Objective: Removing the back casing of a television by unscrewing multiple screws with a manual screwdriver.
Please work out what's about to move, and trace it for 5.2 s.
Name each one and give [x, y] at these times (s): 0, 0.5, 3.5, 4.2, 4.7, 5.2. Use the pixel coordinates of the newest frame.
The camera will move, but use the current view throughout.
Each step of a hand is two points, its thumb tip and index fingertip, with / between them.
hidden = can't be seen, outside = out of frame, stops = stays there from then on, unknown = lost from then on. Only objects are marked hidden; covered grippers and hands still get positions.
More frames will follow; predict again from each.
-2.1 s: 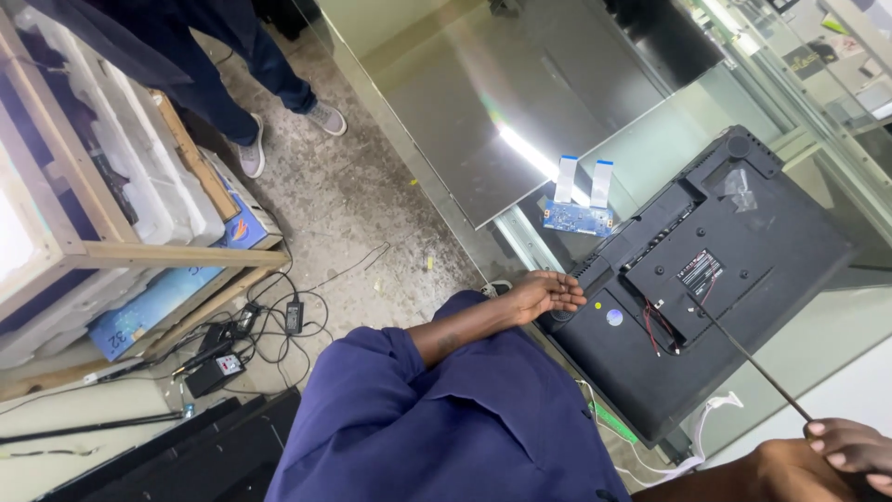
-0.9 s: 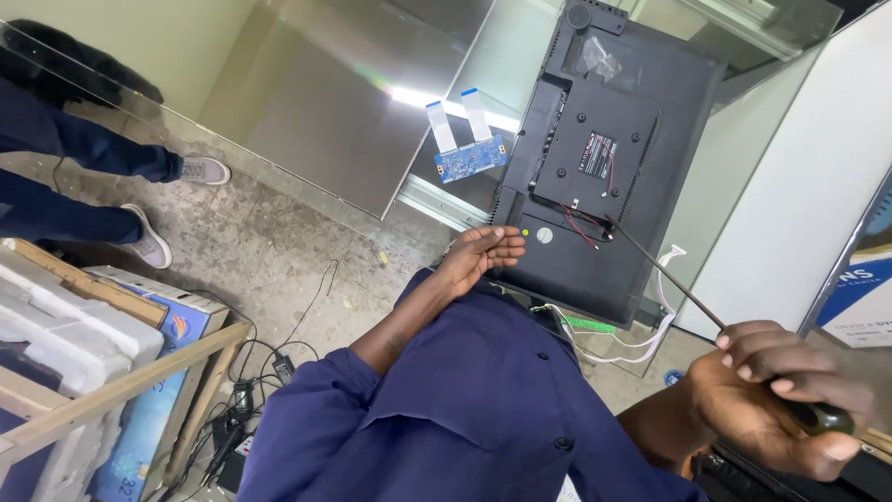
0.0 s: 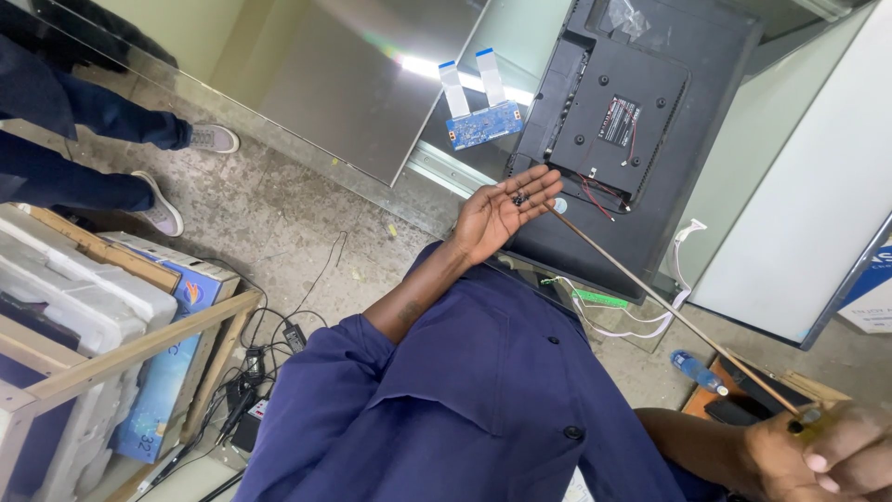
long screwdriver with black and yellow handle: [725, 353] [712, 347] [675, 47] outside outside [619, 28]
left hand: [507, 183]/[545, 169] [517, 187]/[556, 179] [523, 121]/[515, 160] [528, 118]/[521, 158] [537, 104]/[530, 146] [546, 158]/[527, 180]
right hand: [870, 500]/[851, 476] outside/[828, 487] [768, 6]/[776, 38] outside outside [756, 12]/[694, 33]

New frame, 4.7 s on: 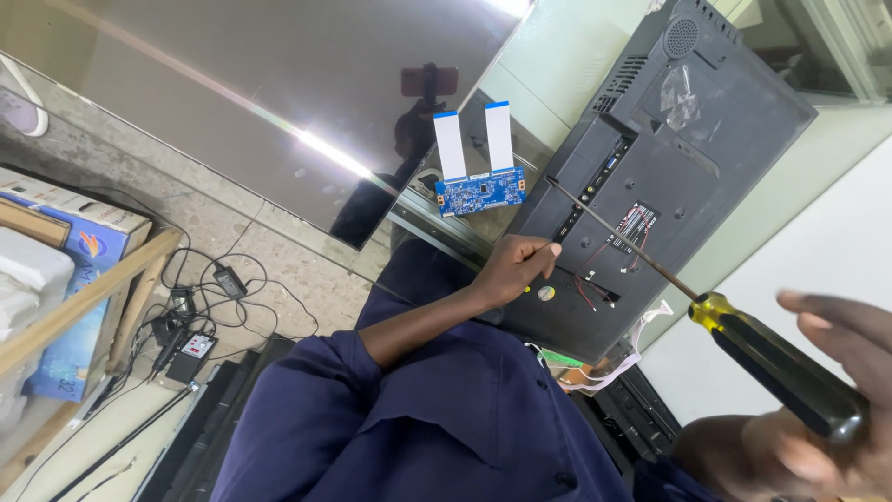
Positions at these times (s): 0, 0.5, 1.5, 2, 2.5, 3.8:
long screwdriver with black and yellow handle: [704, 305] [699, 292] [706, 263] [721, 272] [737, 319] outside
left hand: [561, 245]/[542, 282] [553, 276]/[526, 292] [556, 278]/[529, 295] [558, 276]/[532, 294] [559, 273]/[533, 289] [540, 428]/[544, 444]
right hand: [809, 440]/[817, 320] [875, 472]/[788, 393] [837, 361]/[823, 273] [857, 361]/[826, 283] [852, 380]/[838, 312] outside

